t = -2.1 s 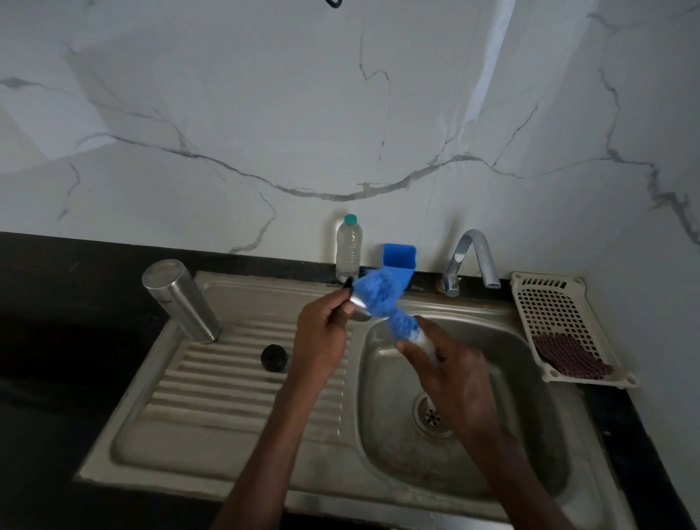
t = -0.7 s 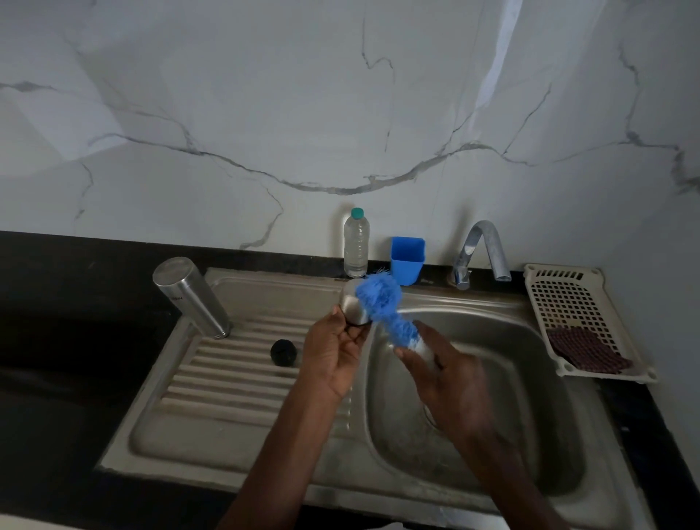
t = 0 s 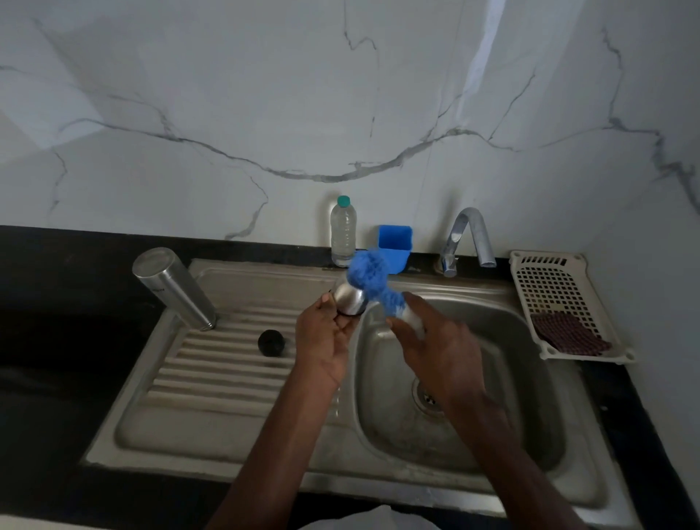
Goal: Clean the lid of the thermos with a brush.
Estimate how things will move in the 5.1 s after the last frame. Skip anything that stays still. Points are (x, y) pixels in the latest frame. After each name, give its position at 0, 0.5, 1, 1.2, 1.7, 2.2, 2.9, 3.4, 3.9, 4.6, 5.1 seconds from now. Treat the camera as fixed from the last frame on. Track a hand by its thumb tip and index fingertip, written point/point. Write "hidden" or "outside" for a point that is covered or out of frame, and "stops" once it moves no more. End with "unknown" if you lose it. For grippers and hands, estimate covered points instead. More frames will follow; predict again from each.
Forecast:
blue and white bottle brush: (408, 319) (400, 360) (388, 362) (395, 365) (413, 327) (415, 328) (382, 335) (365, 325) (368, 301) (350, 349) (404, 348)
steel thermos cup lid: (349, 296) (322, 294) (342, 269) (342, 276) (362, 295) (352, 298) (317, 271) (306, 262) (310, 277) (301, 280) (304, 295)
left hand: (327, 297)/(339, 290) (315, 289)/(329, 282) (340, 279)/(347, 271) (341, 284)/(357, 292) (339, 278)/(372, 299) (346, 287)/(362, 291) (311, 278)/(325, 270) (312, 277)/(320, 272) (302, 274)/(318, 280) (290, 263)/(315, 266) (312, 291)/(304, 289)
right hand: (391, 320)/(398, 294) (382, 327)/(380, 327) (373, 330)/(363, 355) (388, 343)/(374, 364) (393, 324)/(402, 295) (395, 318)/(404, 302) (383, 316)/(383, 310) (358, 311)/(362, 304) (349, 298)/(365, 274) (346, 316)/(337, 327) (393, 331)/(401, 323)

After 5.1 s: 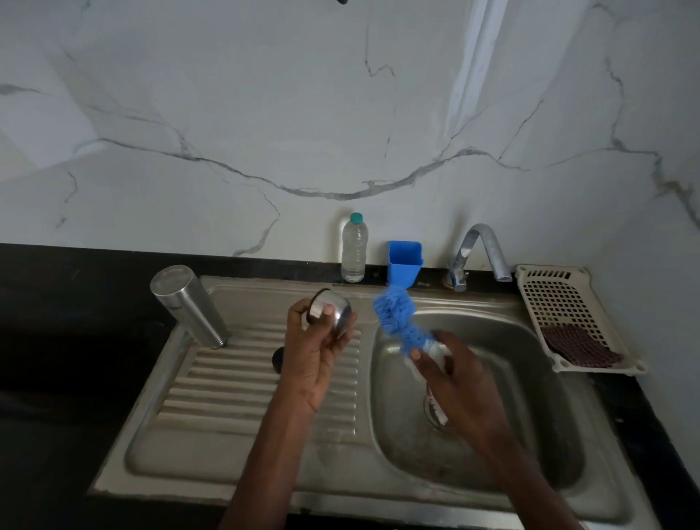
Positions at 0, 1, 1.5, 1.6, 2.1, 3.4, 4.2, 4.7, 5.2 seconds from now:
blue and white bottle brush: (430, 363) (412, 387) (380, 393) (375, 396) (357, 399) (415, 370) (424, 358) (427, 356) (431, 388)
steel thermos cup lid: (329, 311) (363, 314) (300, 318) (263, 321) (262, 327) (254, 343) stops
black thermos stopper: (279, 360) (279, 360) (279, 360) (279, 360) (279, 360) (336, 338) (364, 331) (361, 326) (363, 320)
left hand: (337, 307)/(325, 305) (348, 321)/(349, 298) (297, 320)/(287, 308) (276, 323)/(252, 303) (265, 345)/(264, 317) (329, 327)/(340, 333) (344, 326)/(360, 335) (349, 322)/(363, 336) (351, 317)/(365, 332)
right hand: (419, 346)/(425, 339) (403, 347)/(390, 343) (362, 362)/(356, 386) (361, 361)/(360, 385) (340, 367)/(339, 379) (401, 360)/(404, 337) (412, 353)/(412, 321) (409, 352)/(410, 321) (424, 352)/(411, 334)

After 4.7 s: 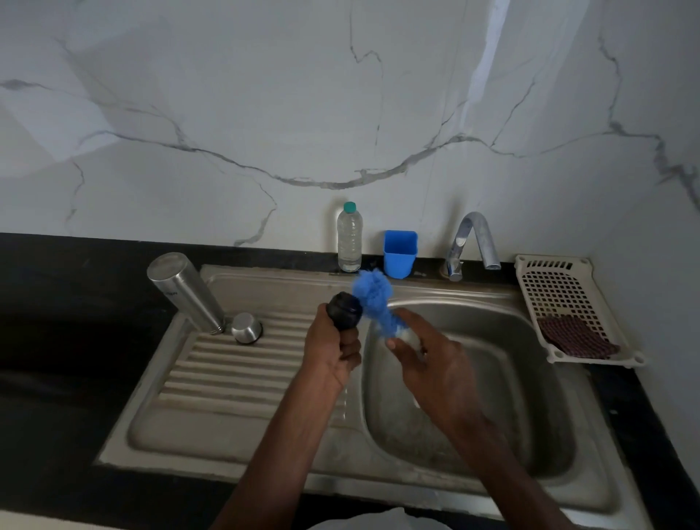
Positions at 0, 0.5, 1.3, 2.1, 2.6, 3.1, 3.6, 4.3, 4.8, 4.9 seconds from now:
blue and white bottle brush: (406, 340) (409, 371) (414, 387) (416, 353) (408, 337) (400, 346) (401, 342) (420, 349) (418, 353) (415, 340)
black thermos stopper: (345, 310) (346, 304) (359, 318) (372, 319) (349, 310) (351, 312) (350, 311) (357, 313) stops
left hand: (336, 307)/(348, 321) (336, 303)/(348, 317) (342, 302)/(339, 314) (351, 302)/(357, 319) (329, 285)/(345, 309) (345, 301)/(360, 315) (350, 302)/(365, 317) (341, 296)/(361, 310) (340, 289)/(372, 298) (338, 288)/(367, 297)
right hand: (387, 335)/(391, 306) (403, 335)/(392, 318) (405, 355)/(409, 344) (397, 349)/(403, 310) (398, 337)/(395, 299) (403, 337)/(404, 300) (406, 348)/(407, 305) (416, 353)/(415, 311) (404, 354)/(411, 308) (402, 348)/(406, 305)

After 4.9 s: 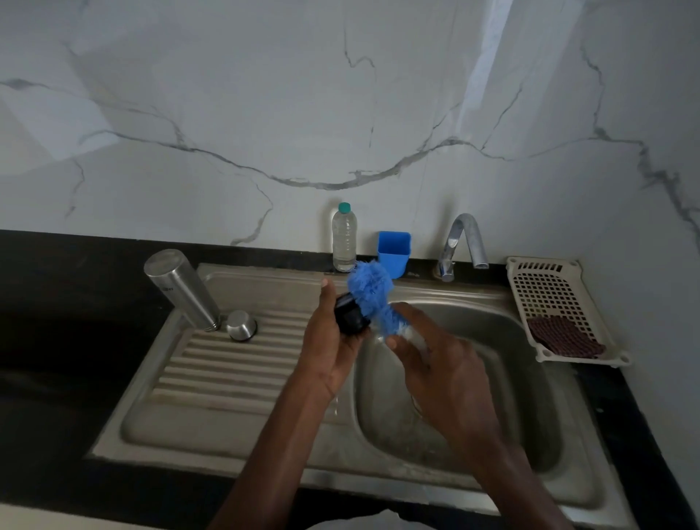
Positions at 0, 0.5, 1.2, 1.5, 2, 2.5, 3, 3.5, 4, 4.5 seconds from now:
blue and white bottle brush: (401, 333) (395, 348) (395, 356) (389, 376) (399, 362) (394, 382) (400, 384) (398, 388) (407, 376) (395, 329)
black thermos stopper: (350, 314) (331, 308) (341, 308) (330, 310) (352, 322) (361, 318) (369, 342) (353, 331) (369, 339) (360, 314)
left hand: (330, 284)/(358, 294) (303, 273)/(336, 289) (314, 272)/(343, 297) (311, 270)/(328, 298) (337, 278)/(345, 308) (348, 301)/(352, 306) (346, 305)/(377, 334) (339, 317)/(356, 326) (345, 308)/(370, 337) (341, 289)/(352, 309)
right hand: (389, 341)/(394, 299) (387, 346)/(380, 312) (385, 331)/(384, 305) (379, 340)/(371, 330) (383, 332)/(372, 337) (390, 344)/(383, 342) (392, 343)/(390, 335) (388, 351)/(388, 339) (394, 343)/(388, 348) (378, 323)/(382, 287)

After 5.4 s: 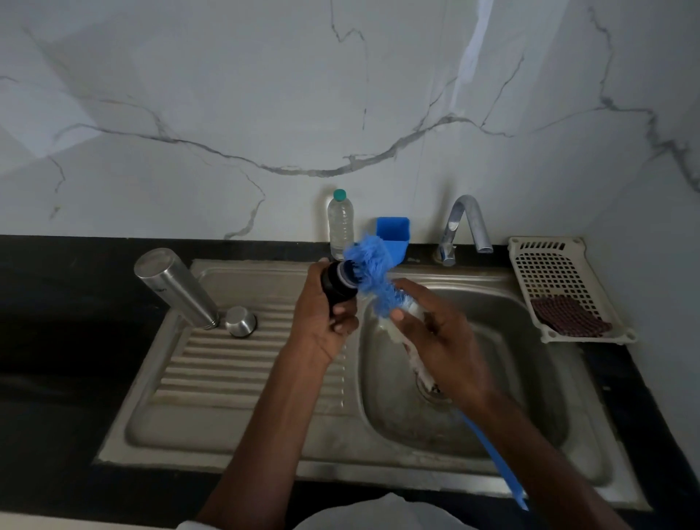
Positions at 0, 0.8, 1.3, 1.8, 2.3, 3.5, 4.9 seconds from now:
blue and white bottle brush: (407, 344) (397, 349) (379, 350) (382, 319) (396, 342) (342, 337) (418, 351)
black thermos stopper: (339, 281) (346, 301) (344, 312) (337, 289) (322, 277) (280, 286) (278, 332)
left hand: (333, 265)/(350, 280) (342, 291)/(356, 293) (336, 301)/(346, 312) (319, 275)/(323, 289) (301, 275)/(315, 284) (278, 305)/(257, 276) (346, 315)/(331, 285)
right hand: (399, 305)/(399, 273) (385, 323)/(390, 293) (363, 334)/(366, 296) (368, 316)/(365, 275) (376, 308)/(364, 300) (309, 327)/(310, 338) (397, 328)/(411, 311)

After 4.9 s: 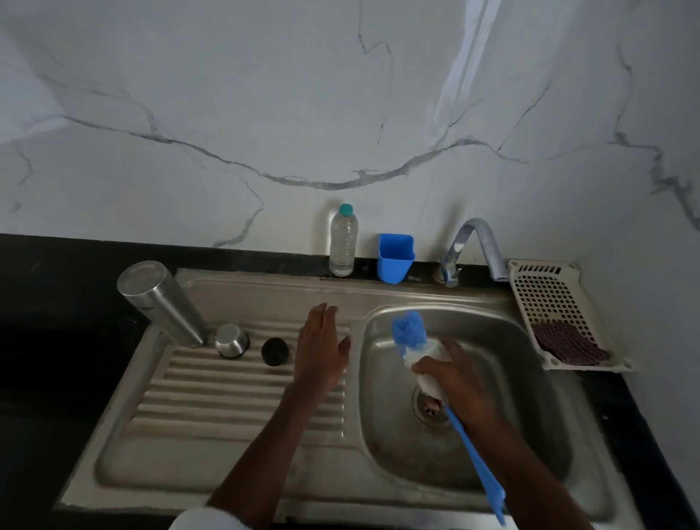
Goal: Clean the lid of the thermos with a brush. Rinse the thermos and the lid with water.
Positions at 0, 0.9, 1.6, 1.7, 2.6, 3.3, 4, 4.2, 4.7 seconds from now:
blue and white bottle brush: (430, 382) (427, 215) (422, 223) stops
steel thermos body: (162, 304) (162, 304) (162, 304) (162, 304) (162, 304) (186, 303) (396, 350) (417, 356) (442, 346)
left hand: (349, 337)/(334, 305) (351, 329)/(337, 300) (354, 312)/(341, 299) (340, 305)/(339, 303) (206, 389)/(173, 371) (207, 386)/(178, 368) (347, 333)/(351, 333) (397, 320)/(390, 319) (442, 286)/(445, 288)
right hand: (412, 360)/(425, 340) (424, 201)/(410, 216) (423, 269)/(419, 265) (413, 309)/(409, 301) (206, 364)/(210, 312) (172, 312)/(180, 267) (440, 350)/(441, 347) (441, 365)/(447, 354) (434, 351)/(449, 327)

